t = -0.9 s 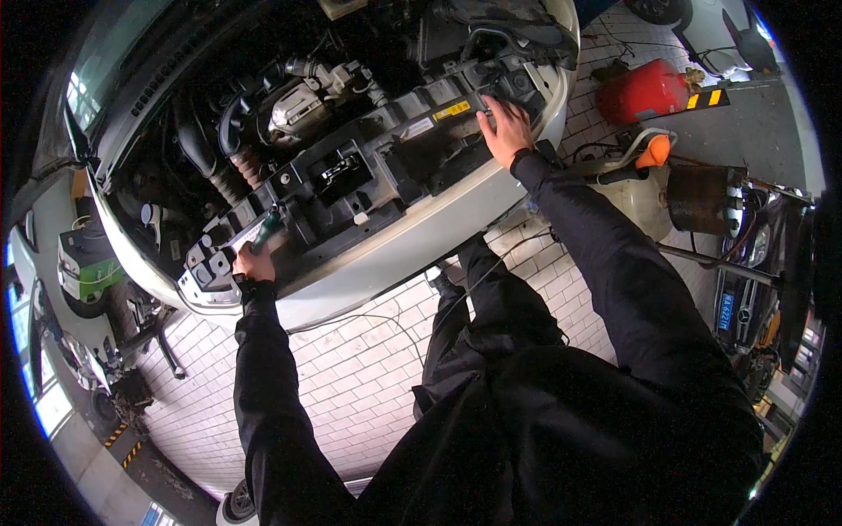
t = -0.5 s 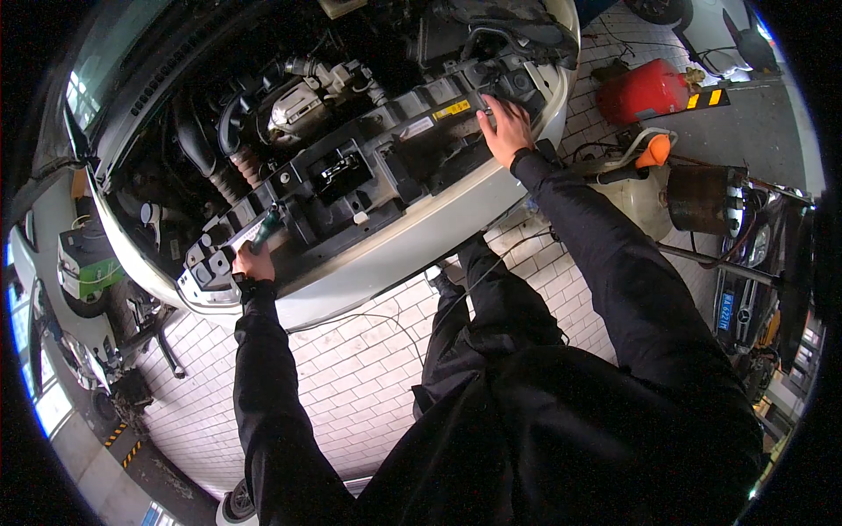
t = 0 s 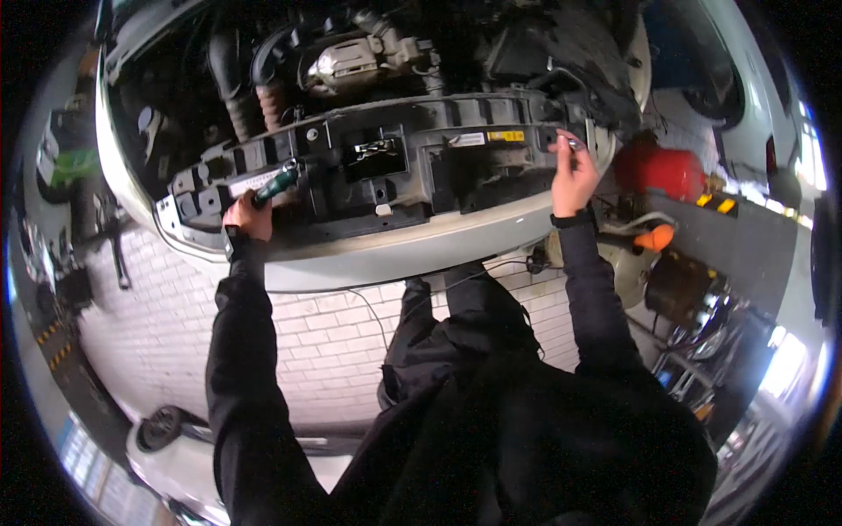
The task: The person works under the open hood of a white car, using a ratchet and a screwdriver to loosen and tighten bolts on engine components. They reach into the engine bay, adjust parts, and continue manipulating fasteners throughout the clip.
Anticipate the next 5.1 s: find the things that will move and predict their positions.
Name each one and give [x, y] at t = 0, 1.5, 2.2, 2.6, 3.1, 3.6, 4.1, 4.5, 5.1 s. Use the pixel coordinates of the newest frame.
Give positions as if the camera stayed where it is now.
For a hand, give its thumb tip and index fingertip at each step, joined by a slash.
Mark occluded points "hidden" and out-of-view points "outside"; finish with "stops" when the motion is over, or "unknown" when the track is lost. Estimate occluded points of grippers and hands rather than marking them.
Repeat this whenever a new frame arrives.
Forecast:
silver combination wrench: [570, 141] [442, 84] [421, 84] [442, 82] [424, 84] [448, 82] [409, 85] [444, 85] [447, 86]
right hand: [563, 141]/[559, 134] [436, 66]/[441, 77] [407, 73]/[416, 70] [435, 67]/[434, 69] [411, 70]/[411, 72] [439, 62]/[439, 68] [392, 79]/[396, 74] [436, 66]/[437, 69] [442, 65]/[441, 68]

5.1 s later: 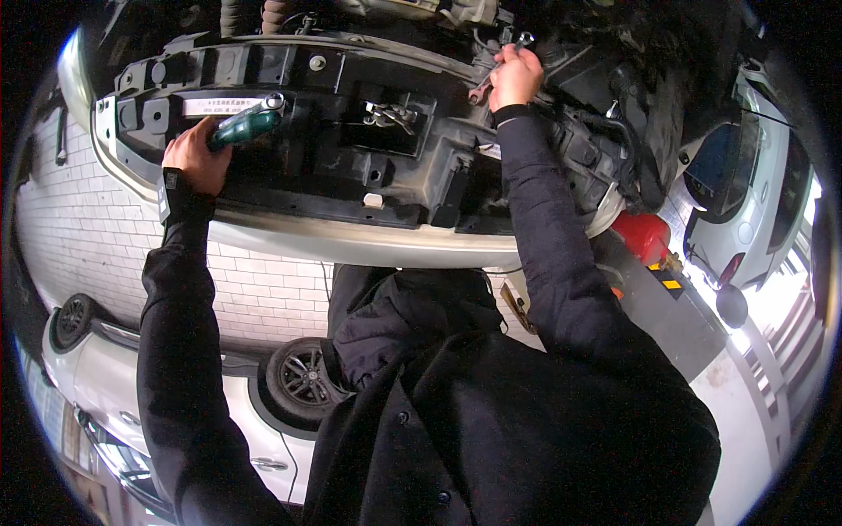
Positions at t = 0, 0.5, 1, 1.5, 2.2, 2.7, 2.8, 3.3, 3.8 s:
green cordless ratchet: [243, 126] [243, 124] [244, 123] [244, 125] [246, 123] [252, 118] [251, 120] [270, 115] [271, 114]
silver combination wrench: [500, 68] [469, 47] [465, 52] [488, 58] [478, 64] [496, 46] [471, 40] [342, 27] [313, 3]
left hand: [223, 141]/[215, 120] [225, 141]/[215, 122] [226, 138]/[218, 119] [224, 140]/[215, 123] [225, 138]/[213, 119] [228, 133]/[220, 118] [229, 135]/[219, 121] [248, 132]/[235, 121] [247, 135]/[234, 127]
right hand: [508, 44]/[505, 46] [461, 30]/[463, 30] [456, 30]/[463, 28] [486, 34]/[487, 33] [477, 34]/[482, 34] [504, 9]/[506, 12] outside outside outside

